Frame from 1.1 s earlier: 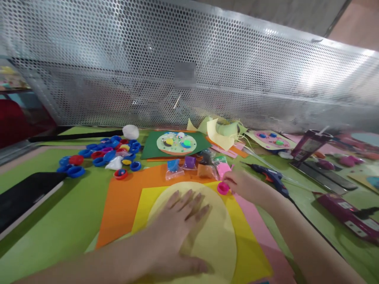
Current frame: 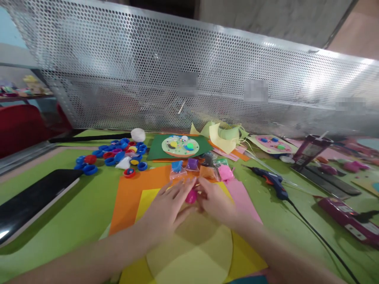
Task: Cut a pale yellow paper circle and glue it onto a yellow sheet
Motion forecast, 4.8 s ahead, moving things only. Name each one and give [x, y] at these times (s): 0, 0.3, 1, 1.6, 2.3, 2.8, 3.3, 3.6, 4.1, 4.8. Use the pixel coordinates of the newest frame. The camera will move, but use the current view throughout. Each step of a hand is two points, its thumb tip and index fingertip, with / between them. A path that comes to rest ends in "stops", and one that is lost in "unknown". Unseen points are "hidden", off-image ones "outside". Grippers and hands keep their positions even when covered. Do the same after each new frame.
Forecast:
magenta bottle cap: [191, 196] [186, 203] [181, 202] stops
clear bag of pink clay: [226, 172] [226, 172] [221, 159] [189, 185] [196, 184] [200, 188] [196, 190] [199, 193] [205, 204] [209, 193]
left hand: [194, 207]/[193, 185] [187, 205]/[192, 198] [183, 199]/[189, 186] [186, 196]/[181, 207] [185, 192]/[174, 208] [180, 191]/[173, 202] [182, 195]/[159, 152] [186, 203]/[161, 157] [193, 206]/[160, 151] [178, 180]/[171, 147]
right hand: [203, 199]/[195, 194] [205, 182]/[201, 181] [222, 165]/[222, 156] [193, 202]/[201, 201] [210, 190]/[222, 204] [203, 194]/[200, 180] [197, 200]/[193, 183] [197, 194]/[197, 192] [196, 194]/[211, 200] [205, 181]/[213, 189]

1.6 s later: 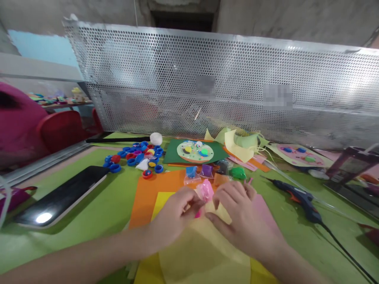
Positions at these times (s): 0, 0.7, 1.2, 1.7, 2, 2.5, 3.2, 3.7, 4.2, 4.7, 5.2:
clear bag of pink clay: [205, 191] [213, 191] [217, 196] [214, 197] [216, 200] [224, 213] [227, 202] [222, 205] [221, 209] [230, 186] [219, 196]
lump of pink clay: hidden hidden hidden hidden hidden hidden [199, 185] [197, 193] [203, 203] [160, 140] [174, 221]
left hand: [201, 202]/[196, 213] [203, 199]/[190, 214] [196, 196]/[189, 207] [198, 201]/[179, 156] [203, 209]/[181, 162] [210, 214]/[179, 156] [195, 185]/[188, 151] [202, 207]/[199, 161] [204, 207]/[198, 160] [165, 141]/[156, 126] [190, 177]/[191, 178]
right hand: [208, 209]/[217, 210] [228, 200]/[242, 216] [219, 202]/[216, 187] [214, 208]/[209, 190] [214, 202]/[213, 200] [213, 201]/[229, 209] [222, 189]/[231, 198] [219, 194]/[224, 201] [214, 199]/[222, 209] [229, 180]/[233, 190] [219, 188]/[228, 199]

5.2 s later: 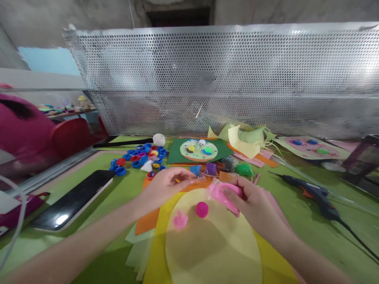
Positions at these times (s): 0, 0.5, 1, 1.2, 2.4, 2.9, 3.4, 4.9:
clear bag of pink clay: [224, 196] [219, 203] [217, 200] [216, 200] [217, 213] [220, 215] [226, 199] [218, 249]
lump of pink clay: [180, 221] [168, 235] [168, 235] [168, 235] [168, 235] hidden hidden hidden
left hand: [194, 177]/[194, 177] [197, 196]/[201, 164] [198, 194]/[197, 160] [203, 198]/[197, 160] [205, 207]/[193, 150] [211, 211]/[190, 156] [180, 227]/[195, 225] [210, 239]/[191, 250]
right hand: [224, 187]/[234, 198] [220, 195]/[225, 204] [217, 197]/[213, 198] [216, 197]/[217, 208] [210, 217]/[203, 193] [209, 222]/[205, 214] [216, 199]/[219, 206] [212, 222]/[210, 239]

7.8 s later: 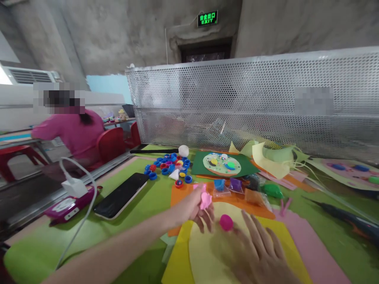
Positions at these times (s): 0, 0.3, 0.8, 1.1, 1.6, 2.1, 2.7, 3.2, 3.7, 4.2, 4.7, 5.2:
lump of pink clay: [205, 200] [218, 212] [224, 224] [225, 224] [227, 225] [232, 228] [232, 229] [236, 222] [240, 220] [243, 221] [243, 226] [238, 239]
left hand: [210, 185]/[211, 213] [232, 220]/[228, 232] [239, 228]/[239, 242] [245, 243]/[247, 245] [247, 251]/[246, 244] [251, 259]/[247, 249] [250, 249]/[253, 255] [248, 242]/[250, 246] [246, 238]/[250, 241] [246, 245]/[251, 241] [244, 254]/[258, 239] [229, 215]/[255, 231]

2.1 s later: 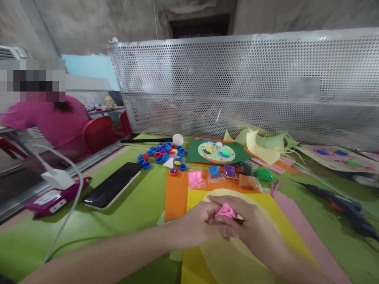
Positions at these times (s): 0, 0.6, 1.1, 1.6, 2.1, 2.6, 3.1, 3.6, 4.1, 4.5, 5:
lump of pink clay: [226, 211] [225, 212] [229, 205] [233, 203] [237, 204] [236, 208] [232, 221] [216, 201] [217, 209] [221, 203] [209, 203]
left hand: [244, 238]/[240, 229] [244, 229]/[245, 234] [242, 223]/[243, 227] [240, 220]/[243, 222] [240, 226]/[244, 222] [239, 235]/[250, 220] [224, 199]/[248, 212] [223, 188]/[229, 208] [225, 196]/[230, 195] [228, 203]/[234, 200] [227, 207]/[226, 212]
right hand: [219, 212]/[211, 196] [225, 207]/[217, 214] [231, 198]/[220, 199] [235, 195]/[224, 191] [236, 197]/[227, 182] [241, 199]/[231, 183] unknown

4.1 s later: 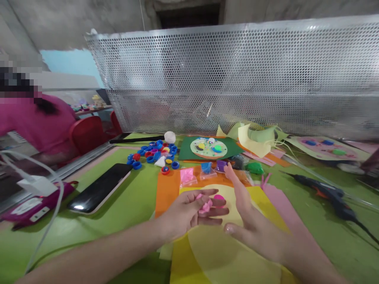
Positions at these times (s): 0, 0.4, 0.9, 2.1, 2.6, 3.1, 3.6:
lump of pink clay: [205, 207] [209, 200] [196, 202] [216, 186] [223, 196] [235, 212] [255, 240]
left hand: [212, 194]/[219, 191] [216, 200]/[222, 196] [213, 205]/[213, 209] [205, 152]/[200, 145] [243, 185]/[239, 152] [218, 177]/[210, 152] [240, 209]/[240, 176]
right hand: [221, 223]/[228, 171] [224, 212]/[229, 169] [217, 209]/[221, 173] unknown

